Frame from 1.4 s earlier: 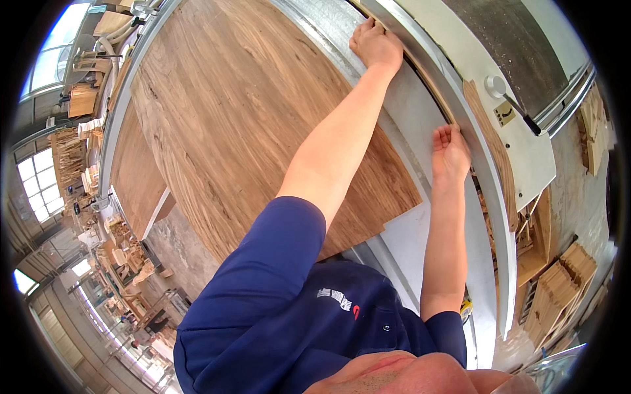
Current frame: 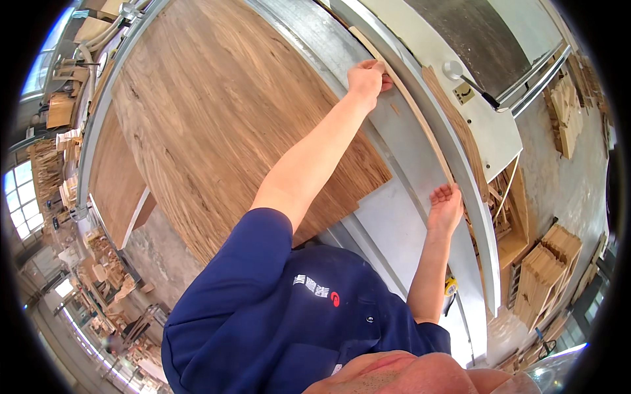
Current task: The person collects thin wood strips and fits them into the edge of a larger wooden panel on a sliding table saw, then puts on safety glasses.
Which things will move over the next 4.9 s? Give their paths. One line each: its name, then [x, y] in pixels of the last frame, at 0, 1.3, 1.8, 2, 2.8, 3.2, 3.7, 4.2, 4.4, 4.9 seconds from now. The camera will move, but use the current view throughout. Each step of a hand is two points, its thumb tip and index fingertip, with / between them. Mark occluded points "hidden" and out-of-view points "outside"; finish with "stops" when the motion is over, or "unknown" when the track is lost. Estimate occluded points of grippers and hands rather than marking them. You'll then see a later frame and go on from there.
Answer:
long thin pale wood strip: [411, 101] [385, 70] [384, 71] [383, 70] [378, 64] [375, 61] [378, 68] stops
left hand: [382, 63]/[381, 63] [365, 48]/[350, 31] [363, 49]/[348, 31] [361, 47]/[346, 31] [357, 41]/[340, 24] [354, 38]/[339, 24] [358, 44]/[341, 27] [357, 45]/[341, 29] unknown
right hand: [456, 184]/[448, 185] [433, 144]/[425, 147] [434, 143]/[425, 147] [432, 142]/[424, 145] [428, 134]/[419, 139] [424, 131]/[416, 137] [425, 140]/[416, 146] [422, 142]/[414, 148] stops

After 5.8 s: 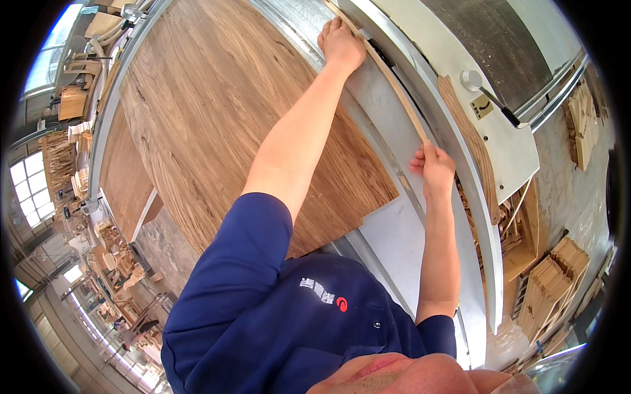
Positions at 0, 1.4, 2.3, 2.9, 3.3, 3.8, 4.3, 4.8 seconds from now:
long thin pale wood strip: [383, 65] [382, 61] [403, 110] [280, 14] [270, 40] stops
left hand: [359, 36]/[345, 21] [358, 31]/[342, 17] [391, 67]/[379, 55] [296, 8]/[294, 9] [299, 24]/[301, 16] [296, 27]/[300, 14] [296, 29]/[303, 23] [300, 23]/[301, 26]
right hand: [426, 140]/[419, 148] [429, 132]/[421, 140] [447, 198]/[437, 200] [462, 61]/[458, 62] outside outside outside outside

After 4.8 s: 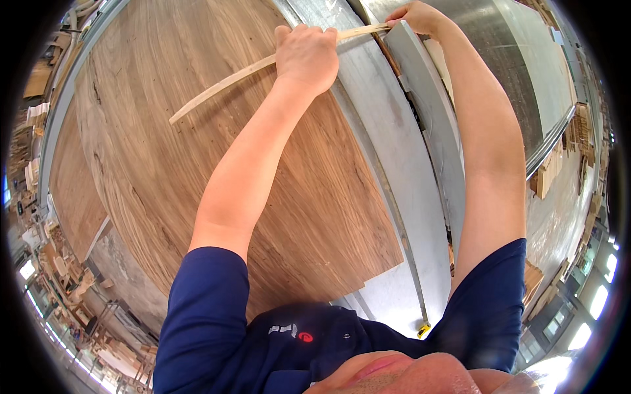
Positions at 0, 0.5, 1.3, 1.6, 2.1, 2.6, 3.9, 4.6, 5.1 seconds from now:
long thin pale wood strip: [278, 56] [275, 57] [272, 56] [269, 57] [260, 52] [454, 264] [380, 304] [372, 307] [372, 307]
short pale wood spline: hidden hidden hidden [384, 27] [514, 143] [434, 306] hidden [155, 305] [93, 261]
left hand: [326, 43]/[325, 46] [327, 41]/[324, 44] [325, 40]/[325, 37] [325, 40]/[324, 36] [321, 29]/[322, 24] [492, 302]/[489, 297] [241, 340]/[247, 325] [145, 314]/[150, 304] [95, 273]/[97, 265]
right hand: [390, 28]/[390, 25] [388, 27]/[387, 25] [388, 28]/[389, 27] [388, 26]/[392, 27] [509, 154]/[508, 142] [413, 317]/[422, 306] [326, 335]/[329, 324] [157, 310]/[160, 307] [95, 267]/[98, 262]

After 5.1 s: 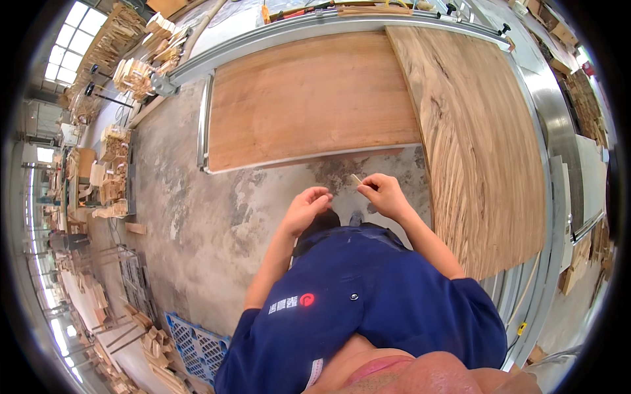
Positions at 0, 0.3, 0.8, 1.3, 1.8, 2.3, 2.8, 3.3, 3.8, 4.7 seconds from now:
short pale wood spline: [356, 180] [405, 171] [394, 201] [413, 159] [421, 86] [433, 107] [432, 109] [422, 97] [417, 95] [415, 96]
grooved wooden rail: [375, 11] [375, 11] [386, 12] [393, 15] [397, 37] [421, 52] [423, 54] [402, 52] stops
left hand: [325, 195]/[328, 190] [356, 89]/[356, 85] [369, 18]/[363, 11] [377, 30]/[372, 28] [409, 77]/[404, 58] [429, 102]/[431, 62] [430, 106]/[435, 81] [419, 91]/[413, 58] [415, 89]/[406, 59] [416, 94]/[414, 69]
right hand: [362, 188]/[365, 186] [402, 179]/[404, 179] [390, 206]/[391, 209] [411, 166]/[412, 167] [424, 97]/[425, 95] [434, 120]/[437, 116] [430, 121]/[434, 119] [423, 109]/[428, 106] [420, 108]/[423, 105] [419, 105]/[420, 101]

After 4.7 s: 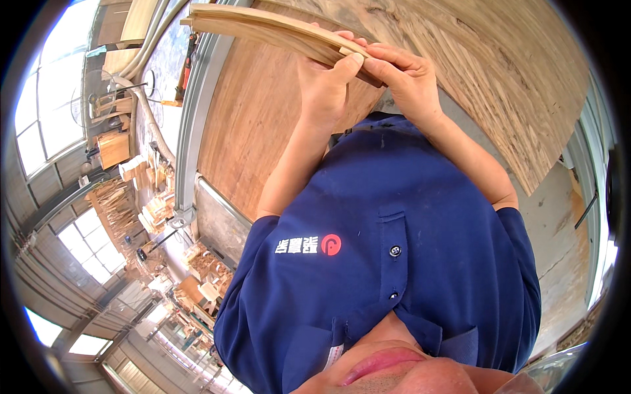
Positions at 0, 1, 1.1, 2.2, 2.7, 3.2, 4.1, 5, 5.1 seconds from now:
short pale wood spline: [353, 55] [343, 59] [342, 58] [327, 53] [332, 56] [342, 61] hidden [353, 75] [350, 74]
grooved wooden rail: [286, 34] [278, 31] [277, 31] [274, 37] [307, 43] [309, 43] [341, 36] [330, 51] [330, 51]
left hand: [353, 55]/[317, 23] [349, 57]/[307, 17] [349, 56]/[307, 17] [322, 48]/[297, 23] [325, 51]/[325, 38] [340, 58]/[327, 36] [360, 67]/[326, 35] [348, 69]/[342, 44] [345, 67]/[342, 44]
right hand: [368, 62]/[364, 53] [359, 64]/[352, 56] [359, 64]/[352, 56] [362, 69]/[355, 52] [361, 80]/[355, 58] [359, 68]/[357, 57] [360, 66]/[359, 57] [365, 57]/[362, 54] [368, 57]/[365, 53]

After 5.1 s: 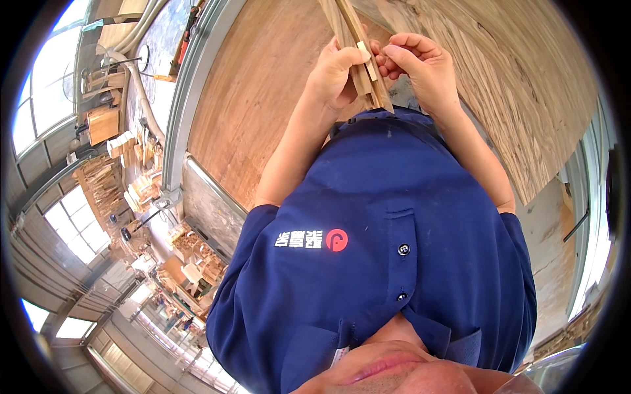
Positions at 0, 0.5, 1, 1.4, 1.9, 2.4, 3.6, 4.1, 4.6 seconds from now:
short pale wood spline: [367, 61] [353, 55] [362, 53] [361, 53] [365, 55] [367, 54] [334, 53] [355, 52] hidden
grooved wooden rail: [348, 34] [348, 31] [336, 30] [330, 27] [334, 25] [335, 23] [326, 34] [318, 26] [321, 10]
left hand: [363, 53]/[362, 30] [349, 44]/[364, 29] [361, 42]/[350, 24] [361, 43]/[342, 27] [367, 45]/[343, 29] [368, 46]/[344, 25] [331, 29]/[339, 33] [349, 35]/[333, 29] [371, 48]/[351, 36]
right hand: [390, 46]/[386, 41] [380, 52]/[374, 45] [372, 61]/[370, 50] [369, 55]/[368, 49] [372, 59]/[370, 53] [375, 57]/[370, 50] [365, 57]/[359, 45] [360, 64]/[360, 51] [370, 69]/[365, 57]

